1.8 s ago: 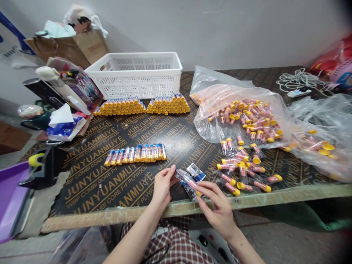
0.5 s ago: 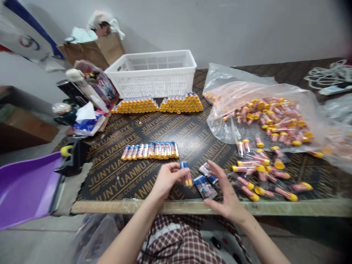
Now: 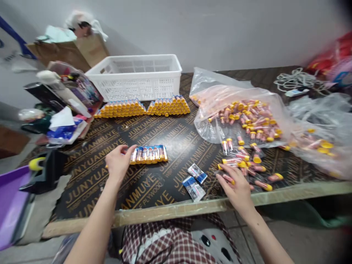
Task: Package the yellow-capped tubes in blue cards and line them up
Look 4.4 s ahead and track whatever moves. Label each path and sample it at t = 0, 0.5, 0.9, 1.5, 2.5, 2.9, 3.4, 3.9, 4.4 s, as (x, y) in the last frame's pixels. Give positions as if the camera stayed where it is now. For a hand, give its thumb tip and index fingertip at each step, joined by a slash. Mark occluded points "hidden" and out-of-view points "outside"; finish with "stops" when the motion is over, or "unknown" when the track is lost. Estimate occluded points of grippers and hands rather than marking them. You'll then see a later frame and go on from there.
yellow-capped pink tube: (236, 190) (235, 189) (235, 189) (211, 184) (195, 184) (190, 185) (194, 195) (194, 195) hidden
blue printed sleeve: hidden (195, 189) (195, 189) (194, 184) (182, 175) (181, 177) (192, 187) (192, 189) hidden
left hand: (138, 147)/(134, 150) (189, 182)/(187, 184) (186, 181)/(186, 179) (185, 184)/(186, 184) (176, 167)/(177, 171) (179, 170)/(177, 170) (196, 186)/(198, 187) (197, 188)/(198, 187) (143, 155)/(139, 158)
right hand: (219, 176)/(218, 166) (225, 182)/(227, 174) (233, 189)/(236, 190) (213, 186)/(210, 182) (204, 195)/(198, 184) (202, 197)/(193, 188) (201, 203)/(197, 175) (201, 206)/(196, 175) (201, 184)/(204, 164)

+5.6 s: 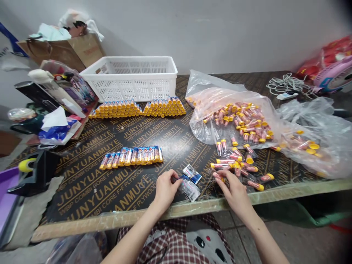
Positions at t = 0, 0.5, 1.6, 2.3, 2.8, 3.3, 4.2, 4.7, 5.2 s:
yellow-capped pink tube: (219, 177) (195, 183) (197, 202) (186, 196) (183, 195) (113, 158) hidden hidden hidden
blue printed sleeve: (188, 187) (175, 175) (191, 192) (185, 190) (182, 190) (116, 155) hidden hidden hidden
yellow-capped pink tube: hidden hidden hidden hidden hidden hidden (215, 171) (201, 176) (192, 181)
blue printed sleeve: hidden hidden hidden hidden hidden hidden (187, 185) (180, 176) (175, 172)
left hand: (182, 179)/(179, 180) (171, 168)/(170, 173) (195, 191)/(191, 188) (189, 189)/(189, 190) (188, 189)/(188, 189) (120, 151)/(113, 155) (181, 180)/(182, 182) (179, 174)/(176, 173) (170, 167)/(169, 171)
right hand: (217, 179)/(216, 175) (201, 192)/(197, 182) (192, 214)/(187, 179) (192, 208)/(188, 176) (188, 207)/(187, 175) (202, 187)/(209, 163) (214, 173)/(215, 161) (207, 184)/(202, 176) (199, 191)/(193, 181)

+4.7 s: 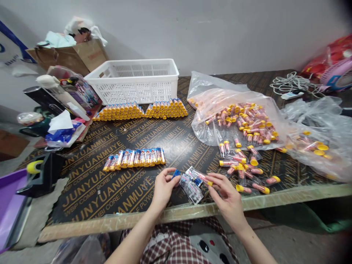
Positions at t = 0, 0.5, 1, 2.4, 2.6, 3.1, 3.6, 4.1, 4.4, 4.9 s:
yellow-capped pink tube: (204, 179) (194, 184) (188, 194) (114, 161) hidden hidden hidden hidden hidden hidden
blue printed sleeve: (182, 178) (177, 174) (185, 184) (115, 158) hidden hidden hidden hidden hidden hidden
yellow-capped pink tube: hidden hidden hidden hidden hidden (224, 175) (224, 173) (202, 191) (200, 192) (186, 188)
blue printed sleeve: hidden hidden hidden hidden hidden (190, 187) (188, 183) (181, 178) (183, 180) (178, 179)
left hand: (182, 176)/(178, 175) (172, 169)/(171, 173) (189, 185)/(190, 184) (116, 151)/(110, 156) (135, 156)/(133, 159) (182, 181)/(182, 183) (184, 180)/(178, 181) (179, 173)/(178, 176) (177, 172)/(177, 177) (182, 175)/(176, 170)
right hand: (210, 187)/(205, 179) (202, 194)/(195, 184) (196, 202)/(194, 177) (230, 180)/(221, 175) (231, 179)/(220, 172) (224, 174)/(221, 167) (219, 176)/(216, 164) (199, 190)/(203, 172) (197, 191)/(200, 174) (194, 200)/(194, 181)

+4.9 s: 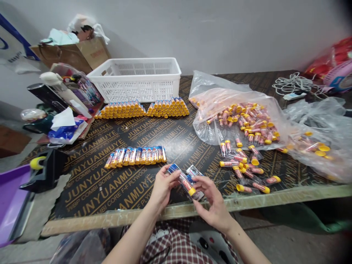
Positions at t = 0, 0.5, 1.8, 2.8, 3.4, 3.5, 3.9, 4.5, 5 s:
yellow-capped pink tube: (187, 186) (192, 194) (157, 152) stops
blue printed sleeve: (179, 176) (190, 188) (157, 149) stops
yellow-capped pink tube: hidden hidden hidden (216, 172) (201, 178) (200, 179) (196, 183) (191, 191) (195, 196)
blue printed sleeve: hidden hidden hidden (191, 186) (180, 173) (180, 173) (178, 173) (188, 182) (193, 191)
left hand: (183, 173)/(177, 168) (195, 186)/(196, 186) (163, 147)/(155, 143) (185, 182)/(185, 184) (182, 174)/(177, 170) (179, 171)/(177, 171) (174, 166)/(173, 171) (193, 182)/(192, 179) (197, 189)/(198, 188)
right hand: (195, 198)/(195, 179) (199, 204)/(194, 175) (202, 187)/(210, 163) (215, 174)/(212, 167) (210, 189)/(208, 182) (208, 190)/(206, 183) (204, 195)/(200, 188) (199, 198)/(198, 176) (201, 207)/(195, 178)

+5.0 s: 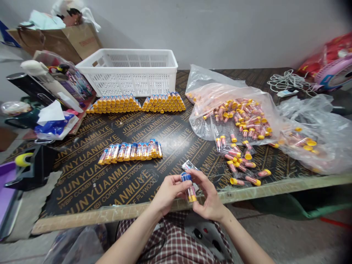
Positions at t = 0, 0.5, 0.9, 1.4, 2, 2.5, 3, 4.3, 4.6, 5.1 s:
yellow-capped pink tube: (190, 190) (187, 188) (144, 148) hidden hidden hidden hidden hidden hidden hidden
blue printed sleeve: (188, 185) (186, 183) (144, 145) hidden hidden hidden hidden hidden hidden hidden
yellow-capped pink tube: hidden hidden hidden (233, 167) (228, 164) (199, 178) (197, 180) (183, 178) (186, 185) (189, 190)
blue printed sleeve: hidden hidden hidden hidden (187, 180) (186, 178) (185, 178) (175, 169) (183, 176) (187, 184)
left hand: (193, 183)/(194, 183) (190, 181)/(189, 182) (153, 145)/(145, 143) (164, 153)/(160, 156) (180, 175)/(182, 177) (179, 177)/(180, 179) (179, 176)/(181, 177) (176, 165)/(173, 162) (188, 176)/(190, 176) (194, 182)/(193, 182)
right hand: (196, 201)/(191, 172) (191, 196)/(189, 169) (195, 185)/(201, 160) (224, 167)/(226, 160) (223, 164)/(225, 152) (199, 180)/(197, 175) (196, 181)/(194, 177) (193, 186)/(186, 177) (193, 190)/(194, 166) (195, 200)/(189, 171)

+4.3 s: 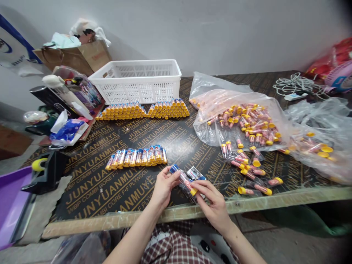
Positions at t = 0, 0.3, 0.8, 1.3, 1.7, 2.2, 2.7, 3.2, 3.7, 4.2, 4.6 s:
yellow-capped pink tube: (188, 186) (191, 193) (194, 198) (193, 197) (168, 174) (147, 155) hidden hidden hidden hidden hidden
blue printed sleeve: (180, 176) (188, 184) (192, 192) (191, 191) (167, 169) (147, 152) hidden hidden hidden hidden hidden
yellow-capped pink tube: hidden hidden (224, 151) (224, 151) (224, 151) (223, 152) (221, 168) (217, 174) (201, 185) (194, 189) (190, 188)
blue printed sleeve: hidden hidden hidden hidden hidden hidden (189, 188) (187, 187) (179, 176) stops
left hand: (181, 171)/(177, 169) (194, 184)/(195, 183) (199, 191)/(199, 190) (198, 189)/(199, 188) (173, 167)/(168, 166) (153, 146)/(144, 144) (184, 184)/(180, 185) (182, 184)/(180, 186) (179, 173)/(176, 174) (173, 169)/(174, 174) (172, 168)/(173, 174)
right hand: (198, 194)/(191, 184) (199, 199)/(199, 174) (201, 210)/(195, 179) (199, 208)/(197, 176) (201, 174)/(205, 152) (217, 156)/(218, 153) (215, 166)/(218, 158) (217, 176)/(217, 169) (206, 194)/(206, 186) (202, 199)/(199, 191) (201, 199)/(196, 191)

